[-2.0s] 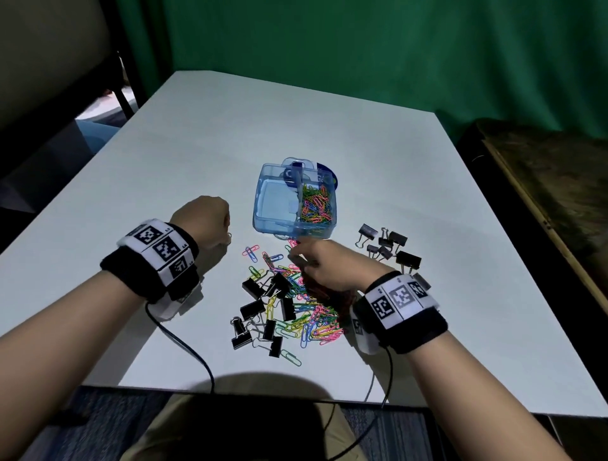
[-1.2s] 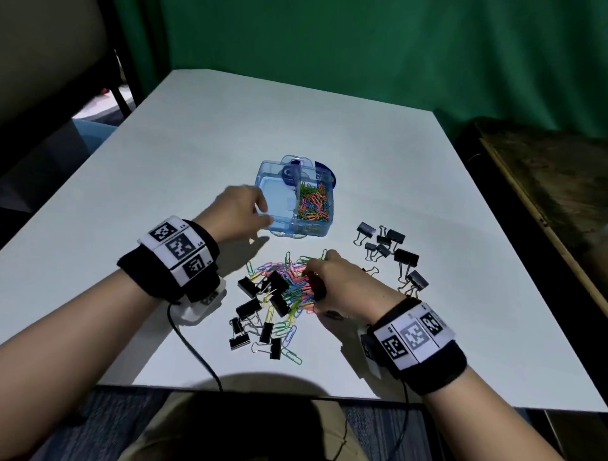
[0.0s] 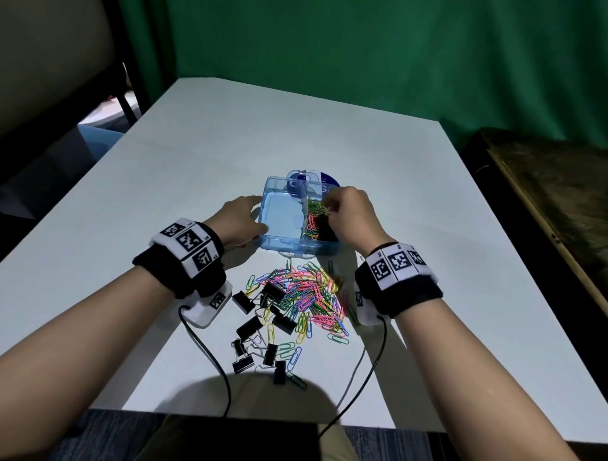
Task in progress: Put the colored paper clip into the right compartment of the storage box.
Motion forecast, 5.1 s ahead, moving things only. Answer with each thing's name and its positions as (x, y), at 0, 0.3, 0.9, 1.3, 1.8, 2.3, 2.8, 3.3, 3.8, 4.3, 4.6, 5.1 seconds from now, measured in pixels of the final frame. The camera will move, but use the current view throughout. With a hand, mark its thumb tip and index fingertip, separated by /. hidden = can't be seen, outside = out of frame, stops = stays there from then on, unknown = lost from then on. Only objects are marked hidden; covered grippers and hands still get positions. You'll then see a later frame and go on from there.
black binder clip: (243, 302) (243, 302) (246, 305) (246, 293) (220, 261) (217, 256) (214, 251) stops
black binder clip: (274, 292) (274, 292) (277, 289) (361, 265) hidden hidden hidden hidden hidden hidden hidden hidden
black binder clip: (249, 328) (249, 328) (249, 328) (249, 328) (249, 328) (249, 328) (249, 328) (249, 328) (249, 328) (248, 329) (261, 311) (253, 302)
small black binder clip: hidden hidden (267, 297) (267, 297) (267, 297) (262, 303) (272, 288) (252, 249) (252, 250) (233, 259) (233, 259) hidden
bunch of colored paper clips: (321, 206) (314, 219) hidden hidden hidden hidden hidden hidden hidden hidden hidden hidden
bunch of colored paper clips: hidden hidden hidden (296, 287) (296, 287) (292, 301) (297, 296) (327, 276) (350, 200) (316, 215) hidden hidden
left hand: (266, 225)/(265, 196) (269, 225)/(260, 203) (251, 314)/(239, 297) (252, 296)/(249, 282) (221, 262)/(224, 254) (255, 294)/(266, 277) (269, 304)/(276, 294) (255, 272)/(261, 258) (249, 270)/(258, 253) (255, 338)/(267, 307) (257, 330)/(267, 309) (246, 323)/(259, 301)
right hand: (339, 213)/(322, 205) (330, 233)/(312, 229) (287, 292)/(275, 283) (350, 274)/(351, 267) (319, 275)/(306, 269) (322, 301)/(298, 291) (313, 303)/(302, 292) (323, 283)/(323, 272) (344, 209)/(345, 203) (327, 231)/(309, 236) (314, 233)/(299, 229) (288, 323)/(267, 306)

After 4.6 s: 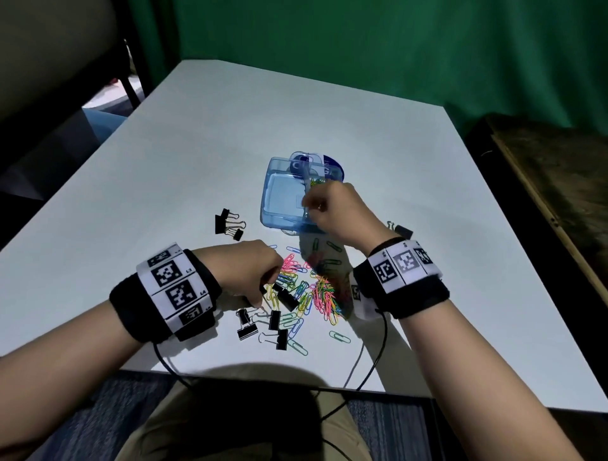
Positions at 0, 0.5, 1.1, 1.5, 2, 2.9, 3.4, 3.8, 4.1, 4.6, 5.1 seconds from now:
black binder clip: (265, 283) (257, 275) (233, 228) (241, 229) (237, 230) (230, 234) stops
black binder clip: (287, 299) (285, 291) (363, 236) (355, 250) stops
black binder clip: (275, 320) (275, 320) (275, 320) (275, 320) (275, 320) hidden hidden (249, 296) stops
black binder clip: (247, 331) (247, 331) (247, 331) (247, 331) (247, 331) (247, 331) (246, 318) stops
small black binder clip: (243, 317) (243, 317) (243, 317) (243, 317) (243, 317) (234, 320) stops
left hand: (261, 301)/(271, 282) (251, 295)/(263, 275) (238, 235)/(240, 231) (241, 236)/(242, 224) (255, 279)/(262, 255) (285, 329)/(287, 301) (261, 309)/(270, 291) (262, 296)/(266, 255) (261, 314)/(271, 256) (281, 300)/(284, 255) (282, 204)/(270, 191)
right hand: (316, 210)/(302, 206) (291, 295)/(271, 279) (360, 245)/(366, 236) (294, 277)/(271, 278) (293, 267)/(293, 269) (322, 311)/(321, 270) (301, 320)/(310, 271) (296, 301)/(315, 259) (341, 342)/(348, 282) (346, 283)/(346, 279) (304, 305)/(305, 248)

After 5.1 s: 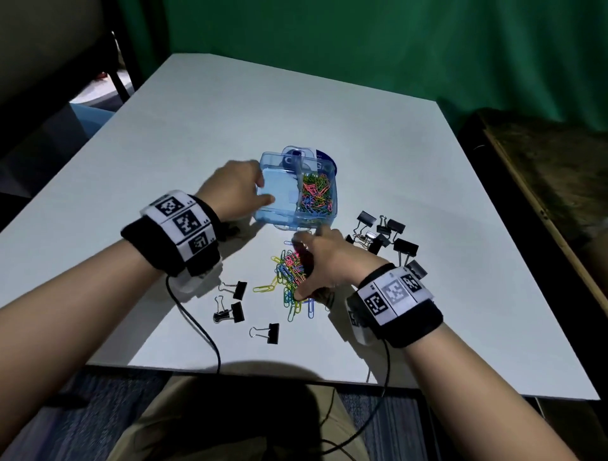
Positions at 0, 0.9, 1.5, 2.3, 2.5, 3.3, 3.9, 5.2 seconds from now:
bunch of colored paper clips: (297, 264) (329, 211) (317, 187) hidden hidden hidden hidden hidden
bunch of colored paper clips: (292, 283) (292, 283) (292, 283) (295, 285) (300, 285) (284, 278) (329, 218) (318, 197)
bunch of colored paper clips: hidden hidden hidden hidden hidden hidden (285, 254) (318, 175)
left hand: (274, 199)/(261, 185) (261, 201)/(263, 168) (261, 200)/(261, 168) (259, 191)/(246, 176) (260, 216)/(250, 209) (273, 291)/(287, 251) (283, 266)/(280, 253) (325, 167)/(319, 157)
right hand: (296, 299)/(298, 243) (330, 206)/(330, 203) (339, 181)/(323, 175) (317, 270)/(298, 277) (321, 295)/(314, 264) (289, 305)/(285, 260) (323, 234)/(329, 231) (358, 197)/(338, 184)

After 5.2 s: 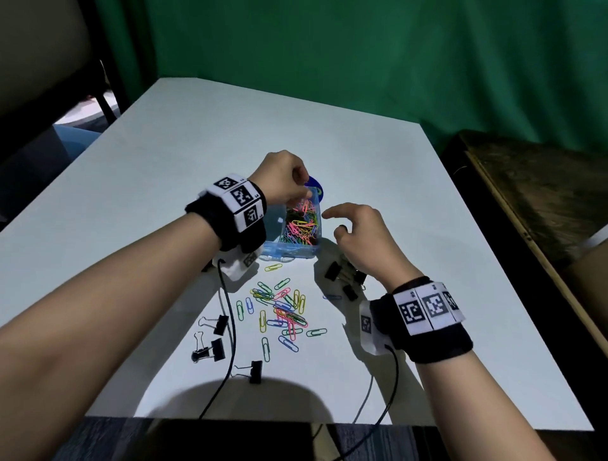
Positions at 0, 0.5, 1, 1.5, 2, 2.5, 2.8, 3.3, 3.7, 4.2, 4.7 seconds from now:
bunch of colored paper clips: (283, 307) (271, 305) (285, 312) (268, 316) (284, 296) (301, 211) (295, 213) (293, 218) hidden hidden hidden
left hand: (309, 195)/(303, 184) (269, 223)/(265, 219) (243, 310)/(261, 283) (250, 328)/(272, 283) (270, 310)/(274, 286) (267, 303)/(269, 297) (265, 303)/(270, 296) (263, 301)/(267, 298) (289, 237)/(292, 237) (275, 255)/(268, 251) (253, 312)/(256, 299)
right hand: (343, 226)/(323, 212) (303, 299)/(286, 303) (326, 352)/(325, 309) (273, 348)/(274, 294) (294, 308)/(296, 298) (307, 216)/(310, 211) (314, 218)/(301, 219) (311, 226)/(293, 220) (338, 214)/(317, 197) (303, 308)/(283, 290) (290, 358)/(283, 321)

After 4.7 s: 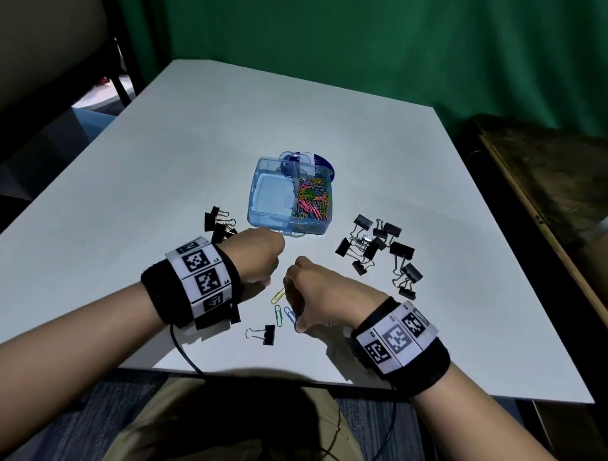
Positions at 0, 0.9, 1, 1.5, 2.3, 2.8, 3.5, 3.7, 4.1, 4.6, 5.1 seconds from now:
yellow paper clip: (278, 296) (278, 296) (278, 296) (278, 296) (278, 296) (278, 296) (278, 296) (278, 296) (278, 296) (295, 287) (311, 279)
green paper clip: (278, 315) (278, 315) (278, 315) (278, 315) (272, 295) (283, 296) (283, 296) (283, 296) (283, 296) (288, 287) hidden
blue paper clip: (290, 315) (290, 315) (290, 315) (290, 315) (290, 315) (290, 315) (290, 315) (290, 315) (290, 315) (290, 315) (296, 295)
left hand: (266, 282)/(269, 270) (253, 272)/(260, 274) (261, 267)/(265, 269) (307, 207)/(306, 193) (288, 277)/(284, 277) (278, 287)/(279, 280) (301, 235)/(304, 244) (311, 192)/(312, 186) (297, 280)/(274, 266) (284, 288)/(282, 278) (296, 299)/(297, 285)
right hand: (301, 324)/(295, 291) (315, 283)/(313, 282) (312, 264)/(313, 268) (331, 241)/(329, 238) (317, 291)/(314, 294) (303, 299)/(299, 292) (313, 288)/(318, 292) (319, 253)/(326, 262) (314, 200)/(318, 195) (309, 288)/(305, 286) (321, 276)/(324, 278)

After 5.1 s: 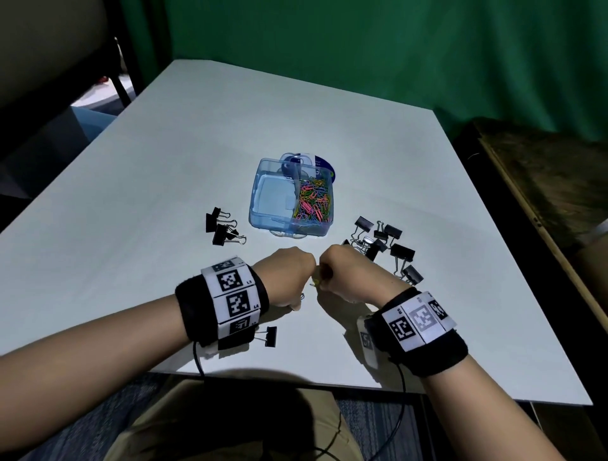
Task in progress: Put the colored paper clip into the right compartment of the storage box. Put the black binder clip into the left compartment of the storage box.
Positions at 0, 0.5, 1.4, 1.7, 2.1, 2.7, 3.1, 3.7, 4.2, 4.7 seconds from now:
blue translucent storage box: (292, 197) (292, 197) (292, 197) (292, 197) (292, 197) (295, 194) (305, 195) (310, 201) (314, 212) (314, 212)
black binder clip: (211, 222) (211, 222) (214, 228) (242, 249) (265, 254) (265, 254) (265, 254) (265, 254) hidden hidden
black binder clip: (219, 235) (219, 235) (222, 237) (252, 246) (291, 257) (291, 257) (291, 257) hidden hidden hidden
black binder clip: (271, 336) (271, 336) (263, 325) (277, 315) (294, 302) (315, 286) hidden hidden hidden hidden
black binder clip: (238, 293) (238, 293) (238, 293) (241, 293) (264, 285) (294, 275) hidden hidden hidden hidden
bunch of black binder clips: (378, 239) (378, 239) (378, 239) (378, 239) (378, 239) (361, 245) (326, 279) (326, 279) (311, 288) (311, 288)
yellow paper clip: (315, 281) (337, 182) hidden hidden hidden hidden hidden hidden hidden hidden
blue paper clip: (301, 298) (309, 282) hidden hidden hidden hidden hidden hidden hidden hidden
left hand: (297, 300)/(299, 286) (297, 279)/(291, 281) (221, 255)/(228, 224) (244, 277)/(257, 251) (249, 209)/(237, 194) (257, 199)/(249, 176) (273, 206)/(271, 174) (276, 215)/(279, 193) (263, 236)/(249, 233) (255, 258)/(252, 247)
right hand: (323, 278)/(326, 280) (336, 183)/(333, 183) (275, 321)/(263, 328) (249, 312)/(236, 304) (286, 307)/(283, 311) (348, 253)/(347, 236) (347, 277)/(351, 229) (348, 295)/(334, 270) (339, 277)/(338, 270) (350, 284)/(339, 280)

